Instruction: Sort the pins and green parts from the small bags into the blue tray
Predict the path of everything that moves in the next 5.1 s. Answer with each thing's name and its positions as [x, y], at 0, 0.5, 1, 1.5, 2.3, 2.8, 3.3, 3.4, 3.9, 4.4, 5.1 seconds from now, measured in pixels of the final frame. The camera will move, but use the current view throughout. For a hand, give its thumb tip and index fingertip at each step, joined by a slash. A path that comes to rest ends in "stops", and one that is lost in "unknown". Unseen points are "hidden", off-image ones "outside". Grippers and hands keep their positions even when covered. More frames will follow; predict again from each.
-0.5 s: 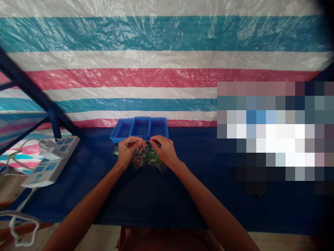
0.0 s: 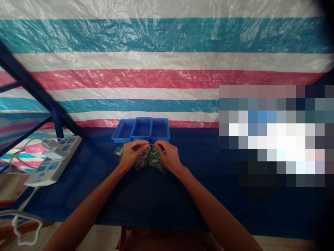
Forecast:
small metal pin: [152, 144] [147, 142] [150, 144] [149, 144] [152, 131] [150, 140] [149, 141] [152, 134] [153, 135] [153, 132] [156, 144]
left hand: [148, 146]/[148, 144] [142, 142]/[145, 148] [147, 147]/[147, 146] [145, 145]/[146, 144] [141, 135]/[143, 131] [147, 148]/[149, 138] [144, 144]/[144, 137] [139, 137]/[139, 132] [136, 134]/[134, 128] [134, 134]/[136, 127] [142, 177]/[145, 152]
right hand: [157, 147]/[154, 146] [152, 143]/[149, 142] [156, 146]/[152, 145] [154, 148]/[150, 146] [154, 132]/[151, 133] [151, 141]/[149, 143] [153, 140]/[151, 142] [158, 135]/[156, 137] [159, 135]/[157, 137] [158, 133]/[156, 135] [161, 151]/[157, 152]

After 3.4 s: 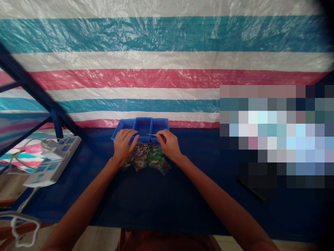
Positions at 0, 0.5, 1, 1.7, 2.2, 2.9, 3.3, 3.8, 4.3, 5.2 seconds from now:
small metal pin: [151, 135] [153, 136] [153, 133] [155, 145] [152, 142] [134, 120] [132, 123] [129, 126] [126, 130] [126, 130]
left hand: [138, 138]/[139, 133] [136, 134]/[134, 128] [134, 134]/[136, 127] [142, 178]/[145, 153] [141, 170]/[143, 148] [132, 125]/[132, 125] [136, 130]/[136, 125] [144, 134]/[146, 132] [146, 143]/[146, 142] [148, 147]/[149, 146]
right hand: [158, 136]/[156, 137] [159, 135]/[157, 137] [158, 133]/[156, 136] [161, 152]/[157, 153] [157, 147]/[153, 148] [159, 134]/[156, 131] [154, 150]/[157, 148] [157, 141]/[157, 146] [150, 142]/[150, 146] [152, 148]/[151, 150]

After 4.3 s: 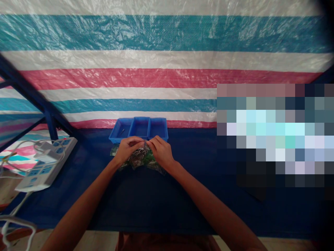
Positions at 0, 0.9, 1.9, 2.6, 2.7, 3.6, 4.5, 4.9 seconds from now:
small clear bag: hidden hidden [146, 145] [146, 146] [145, 146] [144, 145] [150, 140] [158, 128]
left hand: [144, 144]/[144, 143] [146, 149]/[147, 147] [145, 148]/[144, 146] [142, 142]/[144, 149] [140, 141]/[145, 145] [147, 150]/[146, 151] [131, 136]/[133, 146] [142, 145]/[142, 144]
right hand: [148, 143]/[148, 147] [150, 149]/[149, 151] [153, 148]/[149, 147] [153, 149]/[149, 147] [152, 149]/[149, 149] [154, 149]/[149, 142] [157, 141]/[154, 140] [156, 146]/[154, 142]

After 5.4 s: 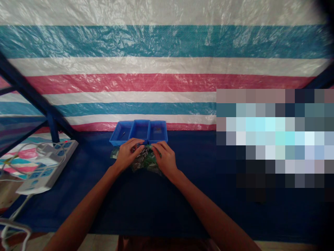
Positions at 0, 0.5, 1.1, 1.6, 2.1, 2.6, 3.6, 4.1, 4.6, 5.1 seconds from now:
small bag of green parts: [148, 149] [148, 149] [146, 149] [146, 150] [148, 149] [147, 147] [146, 144] [146, 147] [145, 147] [144, 141]
left hand: [143, 147]/[145, 143] [145, 150]/[145, 147] [143, 150]/[143, 148] [139, 143]/[143, 149] [145, 150]/[145, 150] [142, 147]/[141, 140] [142, 146]/[139, 156] [141, 147]/[140, 143] [143, 148]/[142, 149] [141, 144]/[140, 138]
right hand: [154, 148]/[151, 146] [153, 150]/[150, 150] [150, 152]/[148, 153] [152, 152]/[148, 151] [153, 150]/[151, 148] [151, 151]/[152, 158] [154, 150]/[152, 144] [153, 150]/[149, 149] [150, 151]/[149, 152] [157, 148]/[152, 145]

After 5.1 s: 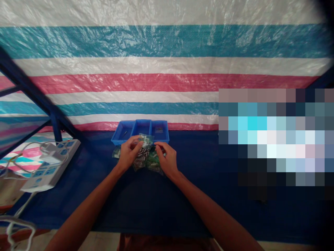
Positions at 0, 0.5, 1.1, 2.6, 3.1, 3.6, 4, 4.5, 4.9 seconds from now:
small bag of green parts: [146, 141] [143, 133] stops
left hand: [143, 144]/[142, 138] [138, 127]/[133, 117] [141, 147]/[144, 145] [142, 147]/[138, 139] [142, 148]/[144, 146] [145, 149]/[146, 146] [143, 148]/[142, 141] [142, 146]/[146, 146] [148, 152]/[149, 147]
right hand: [158, 147]/[153, 145] [159, 147]/[153, 146] [149, 157]/[152, 152] [159, 147]/[158, 140] [158, 151]/[152, 145] [155, 149]/[152, 148] [159, 148]/[155, 138] [156, 149]/[152, 145] [157, 148]/[155, 148]

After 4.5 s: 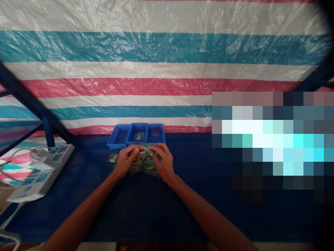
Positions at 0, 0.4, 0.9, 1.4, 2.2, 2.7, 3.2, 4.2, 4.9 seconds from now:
left hand: [138, 150]/[142, 150] [144, 156]/[146, 151] [138, 150]/[138, 147] [139, 149]/[135, 142] [137, 148]/[136, 141] [134, 148]/[141, 151] [144, 155]/[141, 144] [139, 148]/[142, 145] [142, 152]/[138, 142]
right hand: [153, 152]/[148, 148] [154, 151]/[151, 151] [153, 152]/[149, 152] [153, 153]/[150, 144] [150, 155]/[145, 148] [152, 153]/[150, 153] [150, 152]/[150, 156] [152, 153]/[148, 152] [155, 152]/[151, 142]

